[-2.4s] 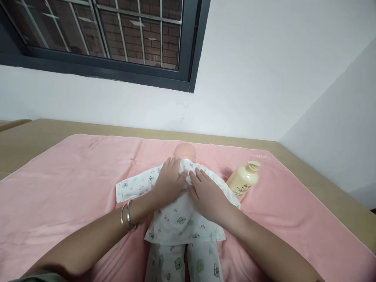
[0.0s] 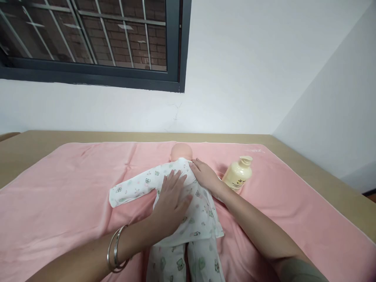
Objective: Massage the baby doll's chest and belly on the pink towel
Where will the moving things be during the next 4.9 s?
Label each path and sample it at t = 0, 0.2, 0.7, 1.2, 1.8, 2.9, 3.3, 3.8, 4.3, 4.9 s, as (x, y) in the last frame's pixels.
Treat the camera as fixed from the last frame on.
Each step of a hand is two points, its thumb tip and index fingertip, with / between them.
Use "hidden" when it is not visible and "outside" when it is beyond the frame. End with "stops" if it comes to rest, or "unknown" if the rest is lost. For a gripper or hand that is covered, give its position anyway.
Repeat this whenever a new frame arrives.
left hand: (187, 190)/(185, 173) (176, 170)/(176, 160) (176, 172)/(176, 161) (177, 176)/(177, 164) (166, 181)/(157, 163) (173, 170)/(158, 152) (180, 166)/(163, 147) (211, 156)/(229, 169) (221, 153)/(238, 161) (192, 157)/(215, 166)

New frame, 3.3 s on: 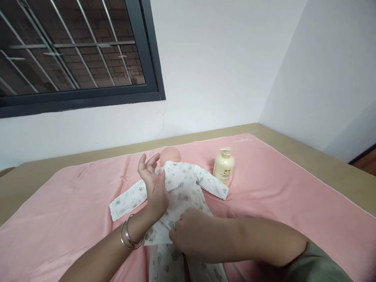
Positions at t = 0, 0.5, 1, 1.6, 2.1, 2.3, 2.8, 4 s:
left hand: (161, 167)/(144, 153) (192, 153)/(209, 161) (204, 149)/(219, 153) (174, 158)/(196, 161) (166, 161)/(184, 159) (156, 161)/(173, 155) (162, 172)/(152, 158) (167, 194)/(153, 176)
right hand: (188, 240)/(183, 245) (211, 246)/(189, 238) (222, 157)/(223, 161) (174, 180)/(176, 159) (157, 213)/(160, 172) (160, 203)/(158, 171) (172, 184)/(164, 167) (167, 183)/(166, 167)

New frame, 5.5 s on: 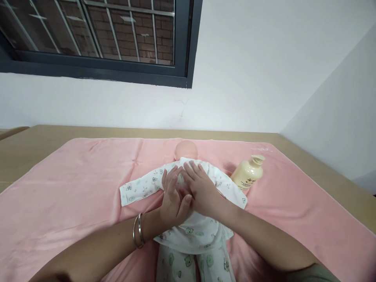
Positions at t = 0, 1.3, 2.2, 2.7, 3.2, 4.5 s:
left hand: (187, 194)/(179, 174) (187, 169)/(185, 159) (178, 168)/(173, 155) (184, 175)/(181, 160) (184, 176)/(179, 163) (191, 175)/(183, 161)
right hand: (184, 189)/(181, 170) (193, 186)/(189, 172) (195, 188)/(193, 173) (194, 190)/(192, 172) (187, 191)/(187, 170) (192, 175)/(187, 163)

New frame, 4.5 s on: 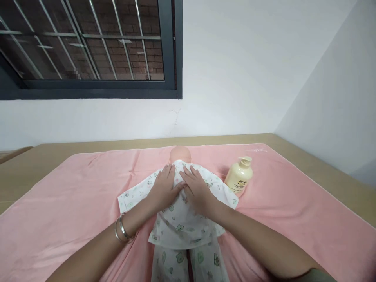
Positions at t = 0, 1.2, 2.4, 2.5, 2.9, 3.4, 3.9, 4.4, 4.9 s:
left hand: (184, 181)/(176, 168) (184, 188)/(179, 170) (179, 179)/(175, 167) (181, 182)/(178, 169) (175, 173)/(176, 166) (178, 181)/(174, 167) (175, 177)/(174, 166) (175, 175)/(174, 165) (172, 179)/(172, 167)
right hand: (184, 181)/(179, 170) (190, 171)/(190, 163) (186, 173)/(188, 163) (187, 171)/(187, 162) (186, 181)/(187, 175) (187, 181)/(186, 175) (185, 186)/(186, 174) (186, 179)/(186, 172) (184, 180)/(183, 165)

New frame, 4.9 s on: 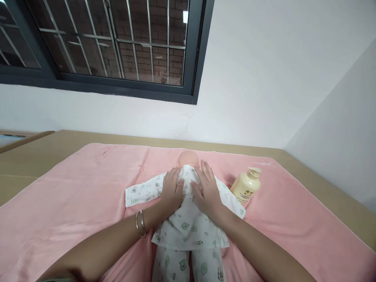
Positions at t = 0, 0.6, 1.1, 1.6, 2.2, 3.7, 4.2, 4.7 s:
left hand: (181, 179)/(182, 167) (177, 181)/(175, 167) (176, 180)/(175, 167) (175, 183)/(175, 171) (177, 183)/(175, 170) (198, 158)/(210, 164) (177, 173)/(197, 178) (190, 192)/(207, 196)
right hand: (193, 181)/(193, 167) (187, 194)/(184, 177) (189, 238)/(184, 203) (183, 225)/(181, 194) (194, 246)/(187, 242) (245, 160)/(244, 158) (155, 250)/(160, 202) (178, 241)/(177, 204)

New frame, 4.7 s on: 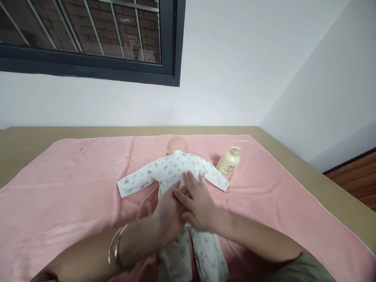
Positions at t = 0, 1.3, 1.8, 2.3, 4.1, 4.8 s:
right hand: (177, 216)/(173, 188) (180, 175)/(177, 161) (182, 176)/(176, 164) (200, 175)/(192, 169) (192, 162)/(188, 161) (184, 169)/(185, 160)

